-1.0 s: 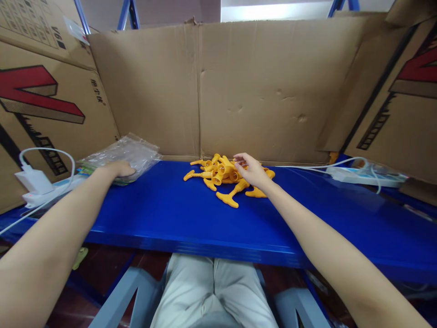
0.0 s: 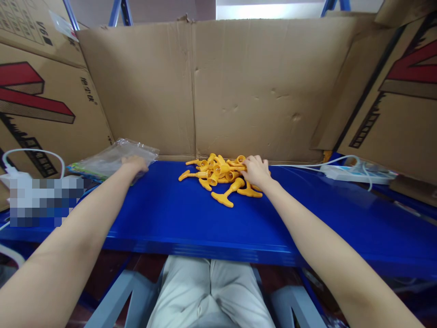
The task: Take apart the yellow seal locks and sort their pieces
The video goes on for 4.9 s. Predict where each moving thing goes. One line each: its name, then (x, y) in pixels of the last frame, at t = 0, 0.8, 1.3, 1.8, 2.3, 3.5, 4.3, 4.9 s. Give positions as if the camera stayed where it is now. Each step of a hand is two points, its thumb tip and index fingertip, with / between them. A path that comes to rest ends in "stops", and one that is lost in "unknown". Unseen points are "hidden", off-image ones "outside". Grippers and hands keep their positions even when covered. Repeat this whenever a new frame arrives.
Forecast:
yellow T-handle with metal spiral: hidden (218, 170) (232, 153) (226, 151) (216, 151) (210, 160) (209, 161) (203, 159)
yellow lock sleeve: hidden (233, 166) (221, 163) (219, 165) (222, 164) (231, 162) (231, 162) (234, 162)
left hand: (153, 167)/(146, 165) (212, 174)/(219, 165) (215, 169)/(223, 157) (217, 166)/(222, 155) (216, 164)/(224, 152) (213, 165)/(214, 156) (212, 166)/(212, 157) (206, 163)/(209, 157)
right hand: (244, 170)/(242, 165) (241, 166)/(234, 160) (233, 156)/(234, 148) (221, 160)/(217, 159) (221, 161)/(221, 165) (232, 164)/(227, 161) (229, 166)/(227, 159) (232, 164)/(231, 160)

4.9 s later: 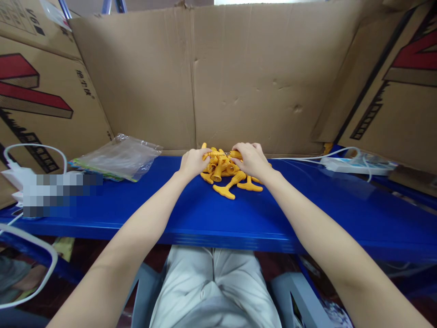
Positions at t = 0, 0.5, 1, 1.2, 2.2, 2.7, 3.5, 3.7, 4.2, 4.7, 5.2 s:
yellow T-handle with metal spiral: (205, 152) (185, 142) (165, 149) (167, 155) (163, 156) stops
yellow lock sleeve: (236, 155) (235, 155) (235, 157) (235, 157) (241, 146) (275, 142) (265, 154) stops
yellow T-handle with metal spiral: hidden hidden hidden hidden hidden hidden hidden hidden (230, 158) (210, 152) (211, 154)
yellow lock sleeve: hidden hidden hidden hidden hidden hidden hidden hidden (249, 156) (230, 152) (232, 154)
left hand: (208, 157)/(210, 151) (189, 155)/(191, 140) (173, 159)/(174, 148) (169, 165)/(171, 157) (162, 163)/(167, 159) unknown
right hand: (234, 157)/(232, 154) (233, 158)/(231, 155) (232, 160)/(230, 157) (232, 161)/(230, 157) (235, 152)/(235, 148) (270, 141)/(275, 141) (265, 157)/(266, 157) (252, 158)/(256, 162) (251, 158)/(250, 153) (233, 154)/(225, 148) (231, 155)/(228, 151)

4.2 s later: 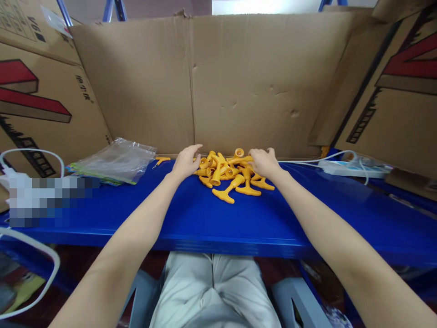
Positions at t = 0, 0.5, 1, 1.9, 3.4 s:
yellow T-handle with metal spiral: (229, 161) (208, 156) (210, 158) (209, 160) (204, 154)
yellow lock sleeve: (247, 159) (229, 156) (231, 158) (231, 161) (238, 156)
left hand: (199, 155)/(204, 146) (212, 160)/(212, 153) (213, 162)/(213, 154) (212, 164)/(213, 156) (207, 159)/(208, 154)
right hand: (249, 161)/(249, 157) (232, 158)/(224, 152) (230, 159)/(226, 155) (230, 163)/(227, 159) (236, 159)/(235, 155)

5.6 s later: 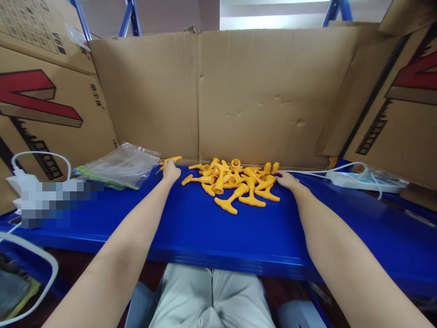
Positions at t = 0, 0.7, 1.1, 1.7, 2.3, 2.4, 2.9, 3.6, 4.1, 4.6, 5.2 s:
yellow T-handle with metal spiral: hidden (265, 183) (265, 184) (267, 180) (205, 154) (204, 151) (213, 160) (213, 162) (206, 160) (194, 155) (183, 157)
yellow lock sleeve: hidden hidden (272, 176) (266, 161) (230, 152) (230, 151) (235, 170) (235, 167) (238, 162) (262, 152) (294, 176)
left hand: (175, 171)/(179, 162) (169, 173)/(173, 167) (172, 169)/(173, 163) (204, 163)/(208, 158) (214, 161)/(213, 147) (211, 158)/(213, 144) (213, 167)/(218, 155) (214, 169)/(216, 155) (210, 166)/(210, 153) (196, 161)/(197, 157) (202, 163)/(185, 148)
right hand: (275, 177)/(272, 174) (278, 177)/(275, 177) (265, 171)/(271, 175) (262, 150)/(265, 154) (236, 142)/(236, 149) (237, 142)/(235, 145) (230, 170)/(229, 166) (230, 168)/(229, 162) (237, 163)/(235, 159) (257, 153)/(259, 149) (290, 175)/(293, 174)

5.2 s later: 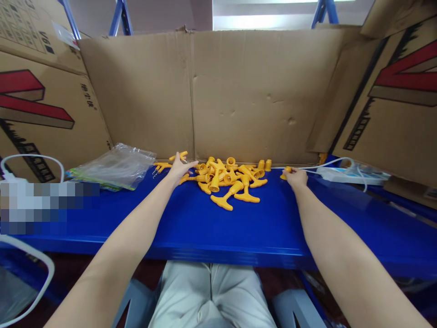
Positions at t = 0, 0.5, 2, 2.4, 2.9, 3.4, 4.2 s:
yellow T-handle with metal spiral: (179, 157) (174, 155) (162, 163) (165, 164) (172, 167) stops
yellow lock sleeve: (286, 172) (280, 168) (275, 165) stops
yellow T-handle with metal spiral: hidden hidden hidden (245, 163) (211, 151) (204, 157) (205, 168)
yellow lock sleeve: hidden hidden hidden (257, 166) (229, 156) (225, 164) (225, 166)
left hand: (198, 162)/(180, 148) (181, 161)/(178, 150) (176, 167)/(183, 166) (200, 156)/(202, 151) (209, 167)/(212, 152) (203, 164)/(209, 153) (207, 170)/(208, 163)
right hand: (283, 172)/(286, 171) (275, 175)/(275, 173) (259, 165)/(262, 173) (258, 162)/(256, 164) (230, 161)/(223, 152) (220, 166)/(217, 162) (223, 167)/(223, 163)

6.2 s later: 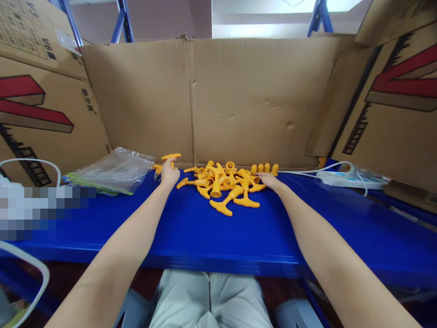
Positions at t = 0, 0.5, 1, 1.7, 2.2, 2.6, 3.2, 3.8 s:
yellow T-shaped seal lock: hidden hidden (253, 177) (247, 149) (217, 159) (215, 169) (215, 171) (216, 173)
right hand: (258, 175)/(252, 177) (256, 173)/(250, 174) (248, 172)/(249, 176) (238, 155)/(241, 151) (217, 158)/(219, 162) (221, 172)/(221, 168) (221, 173)/(222, 170) (223, 176)/(223, 173)

